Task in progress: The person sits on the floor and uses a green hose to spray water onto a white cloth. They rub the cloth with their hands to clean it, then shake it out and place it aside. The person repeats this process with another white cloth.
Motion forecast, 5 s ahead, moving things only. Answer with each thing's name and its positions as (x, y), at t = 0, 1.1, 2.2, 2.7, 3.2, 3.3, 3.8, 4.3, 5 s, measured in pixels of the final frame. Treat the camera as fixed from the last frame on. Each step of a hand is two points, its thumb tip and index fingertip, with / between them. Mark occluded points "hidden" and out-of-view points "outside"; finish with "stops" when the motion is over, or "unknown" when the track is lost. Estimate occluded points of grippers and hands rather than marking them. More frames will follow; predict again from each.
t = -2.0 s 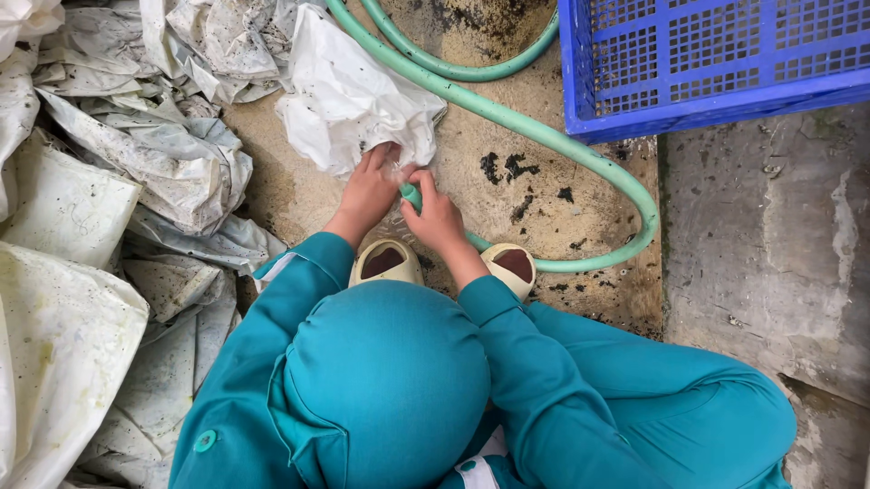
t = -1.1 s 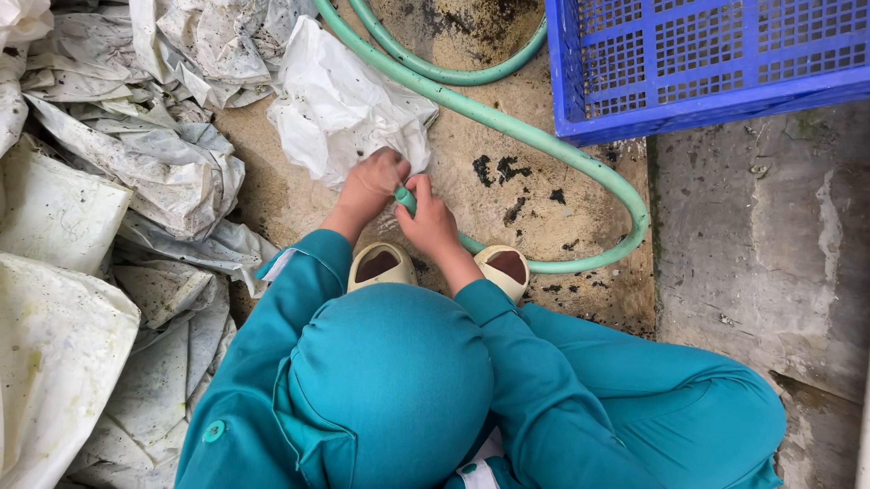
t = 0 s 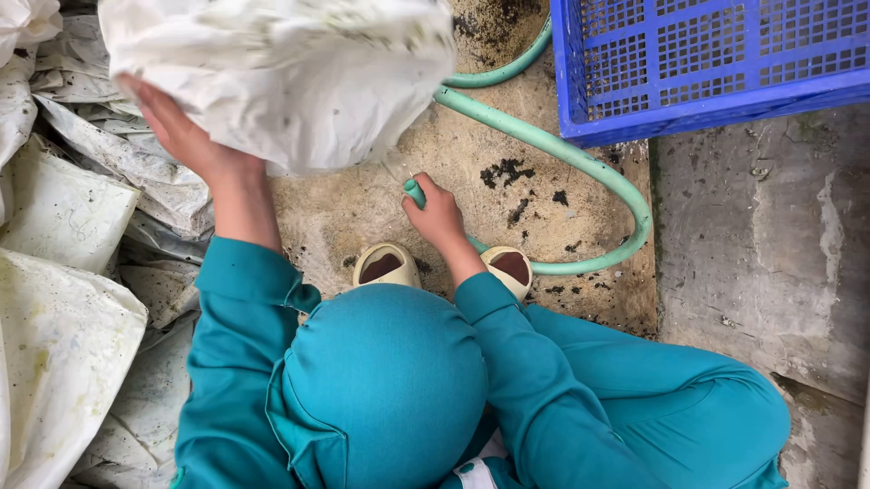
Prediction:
white cloth: (285, 79) (341, 91) (355, 91) hidden hidden hidden hidden hidden hidden
white cloth: hidden hidden hidden hidden hidden outside (65, 251) (347, 141) (359, 144)
green hose: (538, 139) (537, 137) (516, 126) (490, 111) (483, 108) (481, 108) (499, 117) (510, 126) (516, 122)
left hand: (138, 91)/(116, 81) (359, 203)/(352, 199) (370, 168)/(362, 146) unknown
right hand: (408, 200)/(413, 193) (392, 211)/(396, 199) (391, 196)/(392, 184) (391, 201)/(391, 183) (396, 195)/(396, 178) (395, 198)/(395, 181) (401, 189)/(406, 178) (402, 192)/(409, 180) (398, 206)/(404, 195)

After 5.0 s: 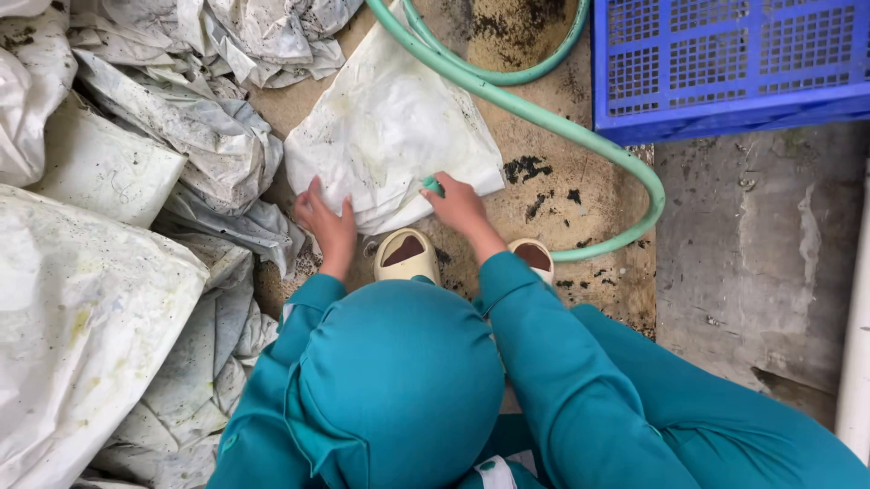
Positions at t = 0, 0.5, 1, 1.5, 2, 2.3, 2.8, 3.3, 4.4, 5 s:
white cloth: (387, 133) (417, 130) (428, 111) (422, 113) (418, 107) (417, 110) (415, 106) (415, 110) (400, 133) (400, 135)
green hose: (546, 120) (552, 124) (539, 135) (527, 123) (525, 114) (525, 122) stops
left hand: (349, 205)/(316, 182) (381, 170)/(342, 147) (410, 177)/(413, 126) (422, 189)/(401, 151) (419, 181)/(414, 140) (422, 183)/(417, 143) (421, 165)/(422, 124) (420, 172)/(420, 162) (410, 196)/(404, 168) (410, 218)/(416, 191)
right hand: (426, 195)/(430, 185) (428, 192)/(435, 186) (430, 192)/(434, 197) (431, 186)/(428, 197) (422, 183)/(423, 190) (428, 193)/(427, 198) (432, 178)/(440, 171) (434, 178)/(438, 170) (445, 158)/(441, 143) (440, 148)/(450, 118)

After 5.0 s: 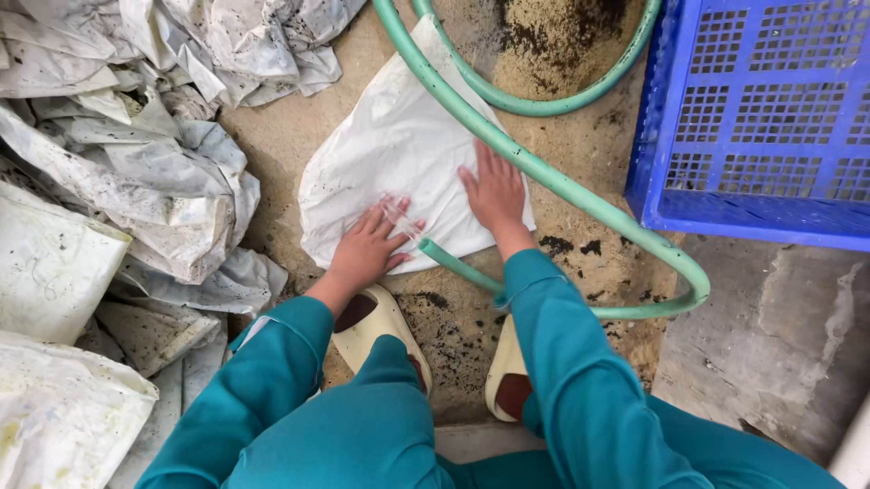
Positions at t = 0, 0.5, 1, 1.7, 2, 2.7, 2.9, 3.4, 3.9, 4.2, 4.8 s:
white cloth: (405, 160) (412, 163) (413, 167) (411, 163) (411, 164) (404, 170) (407, 178) (423, 181) (462, 188) stops
left hand: (409, 259)/(418, 228) (403, 262)/(411, 238) (401, 262)/(414, 237) (402, 263)/(418, 235) (403, 263)/(416, 236) (404, 268)/(426, 258) (401, 270)/(419, 255) (400, 274)/(417, 252) (394, 245)/(399, 239) (404, 232)/(410, 228) (401, 228)/(399, 206)
right hand: (451, 179)/(466, 145) (452, 202)/(460, 166) (465, 203)/(478, 175) (443, 191)/(454, 162) (434, 188)/(449, 155) (428, 162)/(441, 123) (451, 193)/(459, 186) (427, 203)/(422, 170) (455, 220)/(464, 222) (425, 248)/(434, 254) (416, 247)/(415, 222)

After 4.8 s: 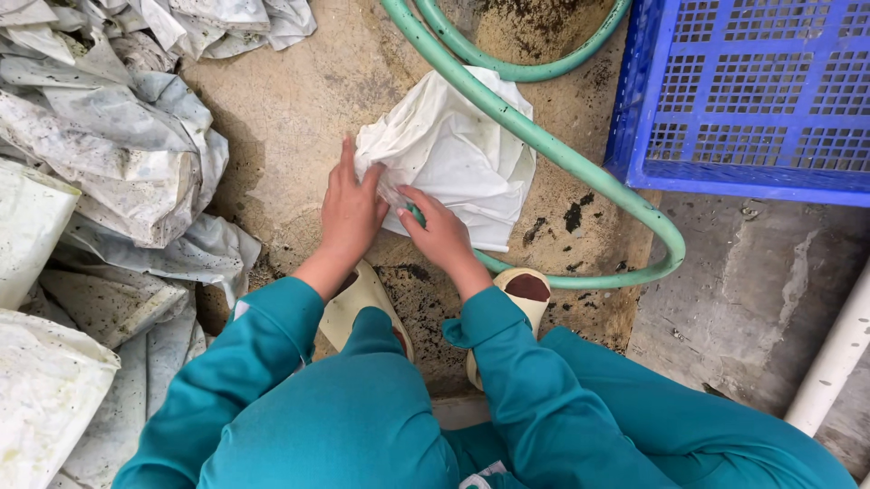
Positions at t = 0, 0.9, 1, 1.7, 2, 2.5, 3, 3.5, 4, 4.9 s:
white cloth: (449, 156) (452, 152) (452, 152) (428, 144) (430, 144) (386, 154) (378, 151) (384, 154) (387, 160) (413, 200)
left hand: (383, 193)/(382, 169) (369, 181)/(383, 157) (369, 179)/(384, 158) (317, 164)/(311, 172) (364, 188)/(380, 163) (325, 187)/(295, 191) (361, 208)/(365, 151) (369, 204)/(374, 169) (349, 188)/(342, 141) (380, 185)/(378, 176)
right hand: (400, 212)/(398, 187) (401, 215)/(398, 181) (403, 214)/(398, 181) (420, 177)/(417, 188) (440, 182)/(434, 187) (471, 129)/(470, 133) (389, 166)/(379, 133) (418, 164)/(409, 134) (433, 139)/(431, 105) (412, 174)/(424, 159)

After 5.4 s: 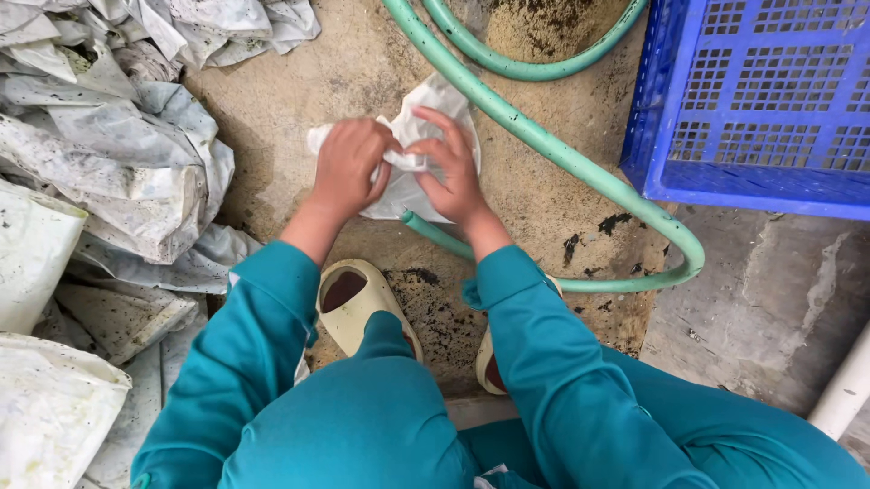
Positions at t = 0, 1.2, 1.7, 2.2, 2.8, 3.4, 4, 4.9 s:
white cloth: (405, 147) (387, 109) (325, 92) (381, 105) (392, 128) (371, 127) (363, 127) (375, 127)
left hand: (392, 159)/(397, 146) (318, 118)/(327, 87) (207, 70)/(183, 27) (389, 216)/(403, 174) (390, 209)/(377, 202) (360, 184)/(364, 175) (382, 206)/(359, 150) (383, 215)/(371, 150)
right hand: (409, 161)/(405, 150) (470, 131)/(469, 103) (431, 181)/(452, 170) (408, 222)/(410, 226) (421, 178)/(439, 185) (460, 147)/(477, 121) (438, 163)/(430, 141) (459, 131)/(473, 100)

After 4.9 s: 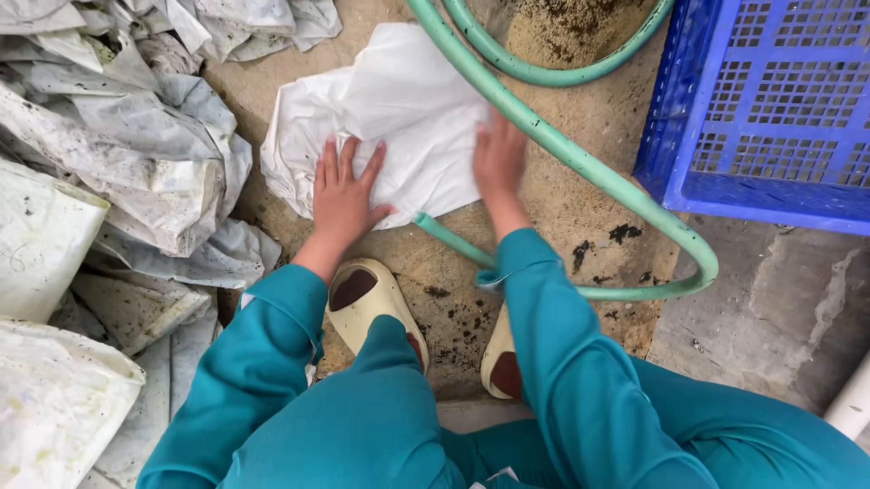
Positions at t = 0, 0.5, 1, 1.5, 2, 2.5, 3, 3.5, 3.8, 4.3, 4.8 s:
white cloth: (387, 125) (385, 125) (386, 130) (386, 125) (387, 124) (439, 137) (448, 136) (460, 149) (465, 150) (470, 154) (479, 148)
left hand: (392, 214)/(383, 149) (390, 215)/(384, 151) (393, 214)/(383, 150) (375, 193)/(383, 157) (385, 195)/(376, 139) (387, 186)/(367, 140) (387, 193)/(386, 158) (393, 204)/(404, 151) (385, 204)/(377, 165) (386, 201)/(383, 183) (404, 134)/(379, 136)
right hand: (471, 132)/(487, 102) (446, 146)/(466, 108) (413, 168)/(418, 124) (443, 161)/(451, 127) (454, 192)/(448, 163) (465, 184)/(475, 147) (407, 169)/(412, 117) (420, 185)/(432, 140) (425, 182)/(438, 141) (433, 181)/(443, 146) (436, 146)/(442, 132)

